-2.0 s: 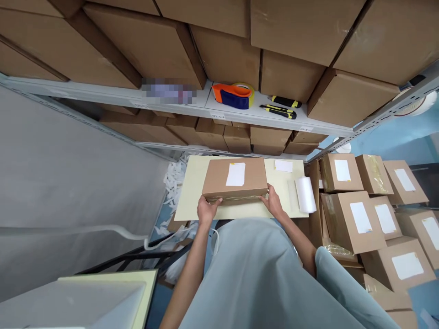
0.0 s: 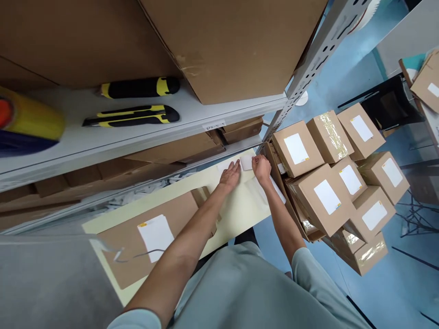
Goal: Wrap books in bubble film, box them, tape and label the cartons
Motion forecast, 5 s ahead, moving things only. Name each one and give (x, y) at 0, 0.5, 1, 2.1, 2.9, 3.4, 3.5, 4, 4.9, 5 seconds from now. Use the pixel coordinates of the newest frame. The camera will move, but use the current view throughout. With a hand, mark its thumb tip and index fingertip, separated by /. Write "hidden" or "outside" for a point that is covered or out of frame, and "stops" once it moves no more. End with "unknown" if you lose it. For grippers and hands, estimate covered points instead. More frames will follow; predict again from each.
white adhesive label: (246, 163) (264, 162) (197, 182) (102, 275) (108, 303) outside outside outside outside outside
left hand: (236, 177)/(243, 163) (238, 180)/(244, 165) (188, 212)/(198, 194) outside outside outside outside outside unknown
right hand: (254, 157)/(254, 160) (270, 161)/(268, 164) (193, 212)/(188, 208) outside/(142, 307) outside/(115, 308) outside outside outside outside outside

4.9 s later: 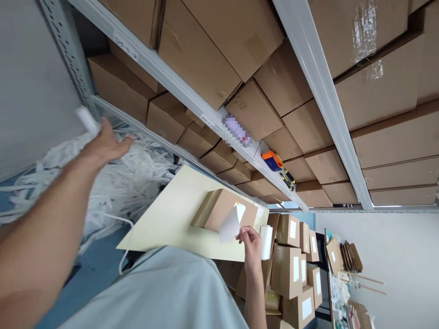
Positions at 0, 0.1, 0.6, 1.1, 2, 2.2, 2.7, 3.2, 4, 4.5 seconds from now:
white adhesive label: (230, 225) (233, 225) (249, 214) (249, 224) (252, 227) (251, 227) (245, 222) (242, 221) (238, 218) (237, 217)
white label backing paper: hidden (55, 101) (137, 162) hidden hidden hidden hidden hidden hidden hidden
right hand: (243, 227)/(238, 234) (244, 228)/(239, 234) (250, 224)/(245, 225) (241, 242)/(235, 241) (262, 232)/(259, 235) (261, 224)/(259, 226) (256, 215)/(253, 217) (254, 216)/(250, 218) (249, 211)/(245, 212) (245, 209)/(242, 209)

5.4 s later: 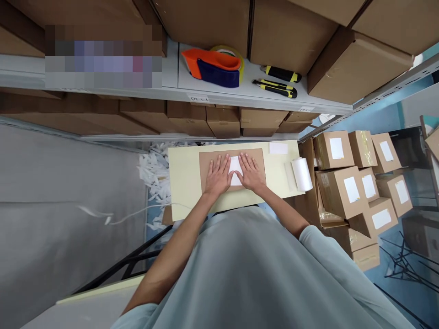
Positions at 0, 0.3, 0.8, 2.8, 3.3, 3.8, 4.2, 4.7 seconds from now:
flat brown cardboard carton: (233, 170) (233, 170) (233, 170) (275, 241) (307, 278) (311, 255) (305, 237) (304, 225)
white adhesive label: (235, 170) (235, 170) (235, 170) (290, 226) (307, 240) (316, 248) hidden hidden
left hand: (233, 171)/(231, 157) (232, 178)/(231, 161) (234, 181)/(233, 162) (258, 218)/(256, 208) (291, 253)/(292, 242) (301, 240)/(301, 235) (298, 227)/(299, 222) (298, 222)/(297, 217)
right hand: (235, 170)/(238, 156) (236, 170)/(241, 155) (235, 182)/(235, 163) (298, 263)/(304, 245) (326, 300)/(324, 288) (317, 272)/(314, 267) (308, 250)/(305, 249) (302, 239)/(299, 237)

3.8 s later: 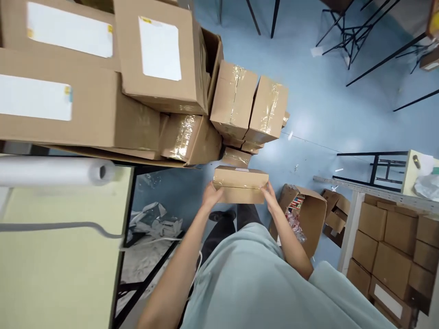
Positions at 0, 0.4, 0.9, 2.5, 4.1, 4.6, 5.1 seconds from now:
flat brown cardboard carton: (240, 185) (240, 166) (232, 156) hidden hidden hidden hidden
left hand: (222, 187)/(219, 182) (226, 168)/(222, 163) (225, 163)/(222, 158) outside unknown
right hand: (259, 185)/(263, 178) (254, 168)/(257, 165) (247, 164)/(249, 163) outside outside outside unknown

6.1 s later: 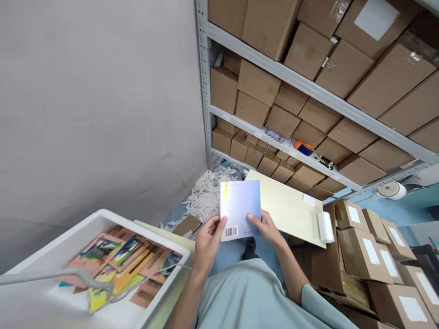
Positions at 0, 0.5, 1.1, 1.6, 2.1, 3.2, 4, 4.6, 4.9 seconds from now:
paperback cookbook with lavender back: (240, 209) (297, 172) (312, 174) (312, 171) (319, 176) (317, 176) (308, 172) (316, 175) (313, 176)
left hand: (227, 216)/(227, 217) (295, 176)/(289, 177) (306, 171)/(299, 172) (312, 170)/(302, 172) (315, 182)/(310, 174) (314, 186)/(312, 180) (307, 175)/(300, 175) (310, 173)/(300, 169) (310, 173)/(302, 175)
right hand: (248, 214)/(248, 221) (300, 181)/(298, 176) (324, 175)/(314, 177) (320, 176)/(315, 176) (322, 177)/(312, 183) (321, 178)/(310, 179) (321, 179)/(315, 174) (323, 175)/(314, 180) (320, 175)/(313, 175)

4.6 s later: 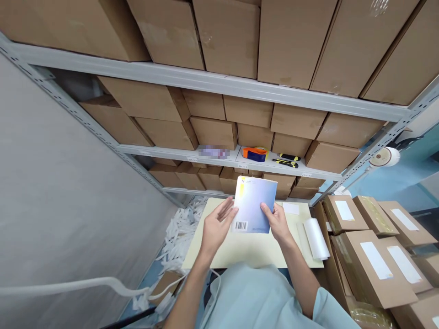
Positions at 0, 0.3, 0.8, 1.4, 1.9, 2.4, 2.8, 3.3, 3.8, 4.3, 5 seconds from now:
paperback cookbook with lavender back: (254, 205) (251, 207) (255, 199) (251, 211) (258, 203) (254, 212) (257, 201) (255, 207) (254, 214) (249, 212) (250, 205)
left hand: (239, 209)/(234, 199) (239, 208)/(241, 207) (256, 224)/(255, 212) (245, 215)/(244, 213) (255, 229)/(257, 216) (243, 215)/(243, 214) (258, 223)/(258, 214) (243, 207)/(239, 205) (235, 210)/(238, 213) (232, 208)/(235, 204) (234, 204)/(237, 201)
right hand: (261, 203)/(259, 210) (260, 203)/(259, 199) (252, 210)/(248, 209) (261, 207)/(254, 206) (251, 218)/(250, 217) (261, 209)/(260, 211) (250, 219)/(250, 209) (266, 211)/(260, 212) (271, 210)/(261, 207) (269, 209)/(262, 205) (268, 201)/(261, 206)

